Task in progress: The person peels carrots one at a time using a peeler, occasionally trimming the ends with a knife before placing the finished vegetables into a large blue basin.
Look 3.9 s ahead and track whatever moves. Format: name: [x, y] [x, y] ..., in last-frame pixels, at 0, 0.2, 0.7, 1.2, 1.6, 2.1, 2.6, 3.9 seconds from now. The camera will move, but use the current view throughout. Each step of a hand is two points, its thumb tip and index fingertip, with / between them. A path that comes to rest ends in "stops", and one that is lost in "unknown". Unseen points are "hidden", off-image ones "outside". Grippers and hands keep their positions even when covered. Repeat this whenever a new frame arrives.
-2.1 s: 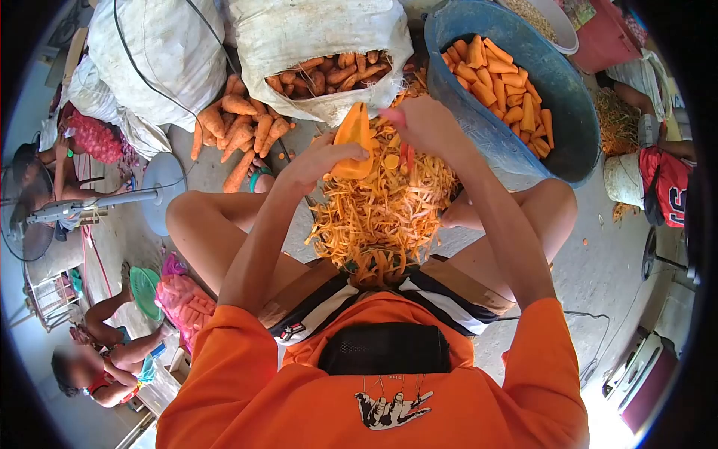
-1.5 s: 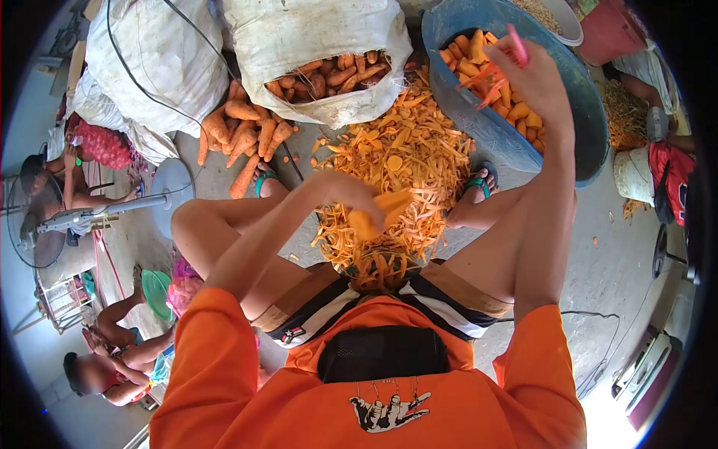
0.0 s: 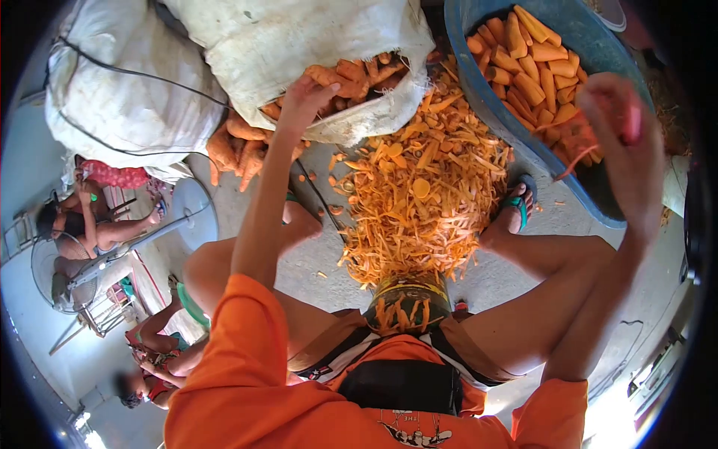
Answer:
pink-handled knife: [632, 121] [530, 125] [381, 175] [371, 187] [372, 178] [399, 173] [403, 183] [438, 145]
orange-red plastic peeler: [574, 144] [512, 177] [390, 229] [378, 242] [374, 235] [402, 217] [405, 222] [452, 198]
long tapered carrot: [326, 79] [307, 73] [275, 194] [274, 200] [300, 232] [355, 203] [348, 211] [312, 182]
short stubby carrot: [351, 75] [341, 62] [310, 167] [293, 170] [327, 199] [369, 184] [366, 199] hidden
left hand: [342, 89]/[329, 87] [309, 72]/[309, 69] [301, 211]/[276, 176] [295, 210]/[262, 192] [320, 240]/[291, 222] [370, 221]/[348, 194] [368, 230]/[358, 203] [318, 203]/[306, 186]
right hand: [591, 95]/[593, 88] [505, 139]/[510, 126] [372, 199]/[401, 187] [358, 213]/[389, 203] [360, 203]/[389, 195] [396, 194]/[415, 197] [394, 199]/[413, 202] [451, 169]/[464, 161]

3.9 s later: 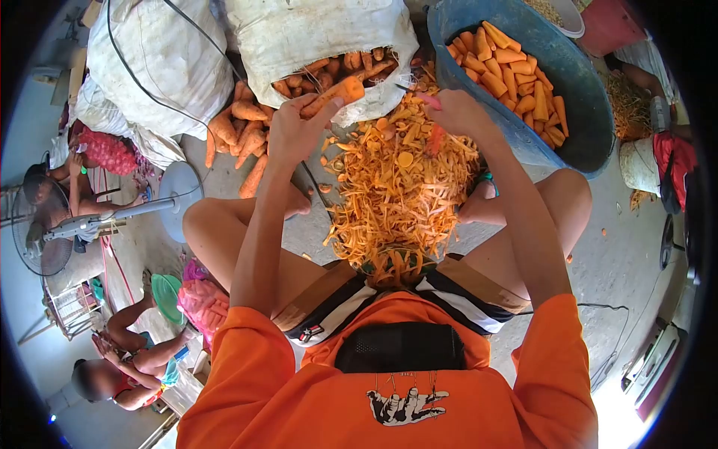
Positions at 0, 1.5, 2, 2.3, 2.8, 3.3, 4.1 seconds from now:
pink-handled knife: [423, 97] [421, 67] [409, 93] [435, 57] [449, 55] [427, 78] [457, 55]
orange-red plastic peeler: [435, 138] [424, 111] [365, 118] [395, 69] [405, 64] [387, 91] [405, 70]
long tapered carrot: [334, 97] [338, 101] [350, 130] [357, 120] [349, 120] stops
left hand: [341, 103]/[325, 108] [354, 101]/[342, 93] [344, 92]/[367, 93] [345, 85]/[361, 88] [340, 82]/[364, 85] [344, 86]/[361, 94] [344, 85]/[365, 90]
right hand: [434, 112]/[443, 110] [421, 80]/[436, 85] [356, 119]/[360, 89] [385, 66]/[388, 49] [387, 68]/[398, 48] [373, 87]/[383, 74] [394, 55]/[402, 42]

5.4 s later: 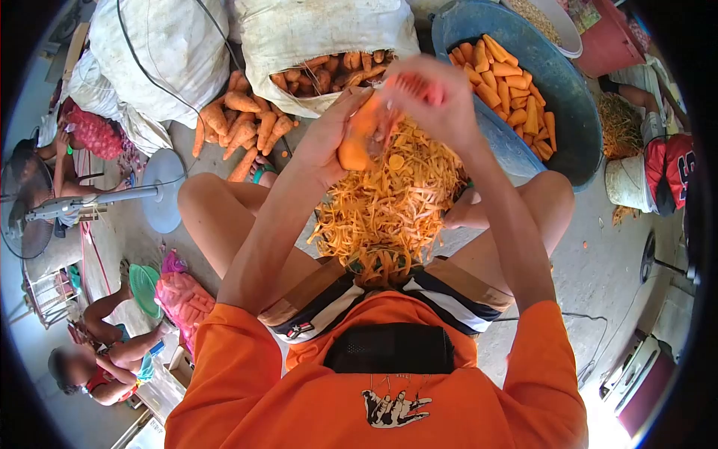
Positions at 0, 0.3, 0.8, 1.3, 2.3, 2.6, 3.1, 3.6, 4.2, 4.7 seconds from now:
pink-handled knife: [434, 93] [431, 107] [463, 57] [443, 75] [440, 79] [437, 93] [476, 50] [425, 85] [393, 100] [457, 61]
orange-red plastic peeler: [398, 99] [387, 115] [419, 63] [401, 78] [402, 86] [397, 108] [435, 58] [425, 126] [395, 143] [445, 103]
long tapered carrot: [360, 135] [354, 134] [357, 126] [355, 131] [363, 130] [359, 129] [356, 127] [339, 106] [351, 93] [374, 113]
left hand: [356, 86]/[375, 96] [361, 86]/[375, 91] [354, 86]/[374, 93] [358, 94]/[375, 96] [365, 92]/[382, 99] [364, 84]/[378, 96] [351, 76]/[378, 93] [328, 87]/[342, 86] [362, 97]/[362, 91] [374, 110]/[377, 100]
right hand: [382, 91]/[391, 75] [373, 104]/[389, 89] [420, 53]/[424, 44] [396, 70]/[404, 57] [391, 90]/[393, 79] [387, 90]/[397, 81] [431, 51]/[438, 46] [414, 96]/[429, 82] [384, 112]/[394, 102] [438, 80]/[451, 83]

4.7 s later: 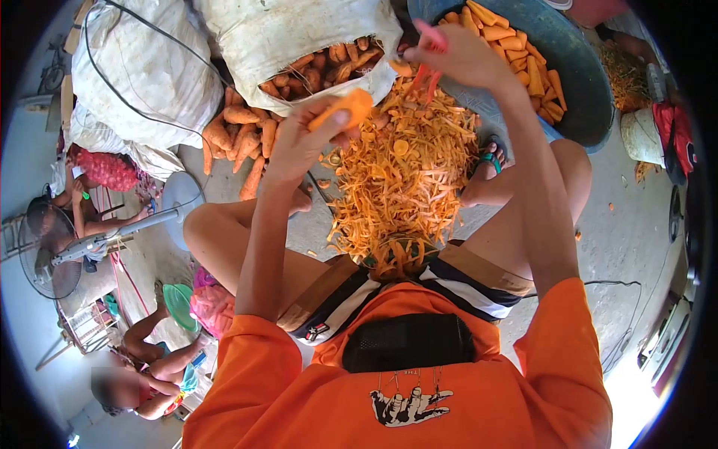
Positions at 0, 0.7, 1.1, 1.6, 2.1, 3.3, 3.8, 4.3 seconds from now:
pink-handled knife: [429, 34] [483, 17] [517, 10] [391, 55] [355, 82] [409, 52] [425, 23] [453, 11]
orange-red plastic peeler: [425, 81] [498, 37] [493, 27] [408, 104] [381, 126] [416, 93] [372, 64] [394, 35]
short stubby carrot: hidden [379, 115] [375, 96] [320, 51] [325, 76] [307, 85] [336, 98] [330, 127]
left hand: [339, 108]/[345, 95] [388, 121]/[379, 113] [366, 97]/[374, 102] [301, 48]/[319, 39] [326, 85]/[319, 74] [302, 101]/[304, 72] [340, 113]/[332, 78] [330, 158]/[330, 96]
right hand: [411, 59]/[429, 58] [497, 4]/[512, 11] [488, 7]/[501, 6] [399, 80]/[397, 55] [364, 101]/[364, 81] [409, 74]/[425, 70] [365, 48]/[376, 33] [390, 19]/[396, 7]

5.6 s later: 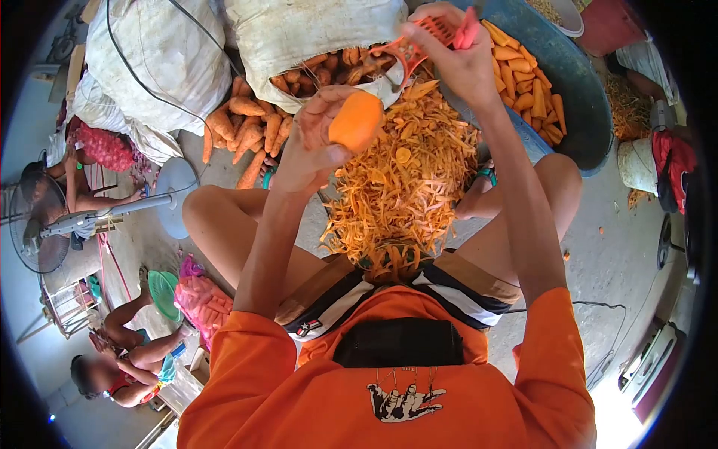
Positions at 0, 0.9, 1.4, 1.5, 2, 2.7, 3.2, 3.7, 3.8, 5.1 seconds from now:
pink-handled knife: [468, 27] [468, 33] [483, 20] [459, 43] [461, 24] [449, 36] [440, 33] [458, 28] [448, 31] [466, 20]
orange-red plastic peeler: [408, 51] [406, 54] [413, 50] [392, 83] [400, 64] [389, 83] [381, 78] [393, 72] [387, 73] [401, 50]
short stubby carrot: [356, 122] [364, 130] [361, 106] [365, 107] [362, 101] [353, 100] [349, 97] [362, 85] [367, 92] [362, 103]
left hand: [358, 150]/[353, 92] [358, 174]/[355, 103] [366, 146]/[354, 83] [367, 146]/[350, 80] [339, 114]/[335, 79] [366, 123]/[356, 77] [363, 125]/[348, 80] [370, 116]/[357, 64] [377, 126]/[361, 67] [376, 141]/[364, 84]
right hand: [400, 40]/[402, 29] [400, 38]/[406, 29] [408, 25]/[412, 21] [387, 46]/[392, 40] [390, 43]/[394, 33] [380, 57]/[388, 53] [374, 52]/[383, 46] [385, 45]/[393, 38] [383, 45]/[394, 41] [392, 36]/[400, 29]

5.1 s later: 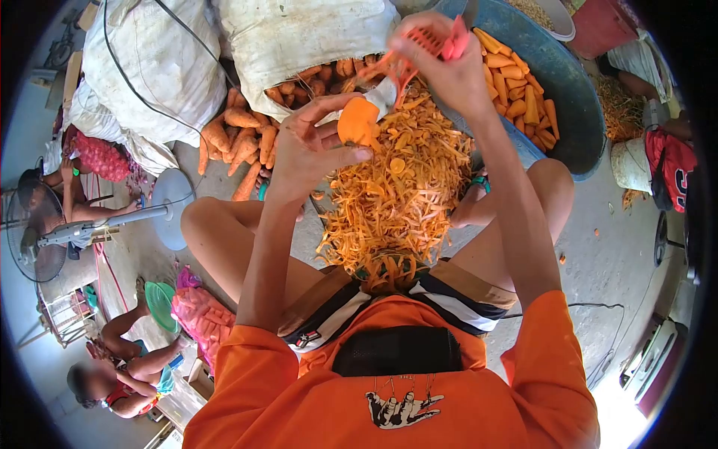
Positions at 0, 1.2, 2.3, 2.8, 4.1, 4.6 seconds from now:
pink-handled knife: [459, 34] [423, 54] [444, 42] [554, 26] [506, 43] [386, 111]
orange-red plastic peeler: [395, 65] [385, 79] [424, 81] [518, 48] [480, 65] [406, 145]
short stubby carrot: [358, 121] [300, 117] [337, 138] [496, 48] hidden hidden
unpeeled forked carrot: hidden hidden hidden hidden [333, 50] [350, 93]
left hand: [371, 156]/[359, 99] [265, 95]/[316, 98] [328, 121]/[339, 143] [462, 67]/[470, 78] [349, 50]/[345, 48] [388, 124]/[373, 94]
right hand: [386, 50]/[394, 43] [384, 62]/[392, 56] [418, 60]/[432, 59] [516, 20]/[514, 21] [482, 46]/[490, 45] [400, 123]/[400, 108]

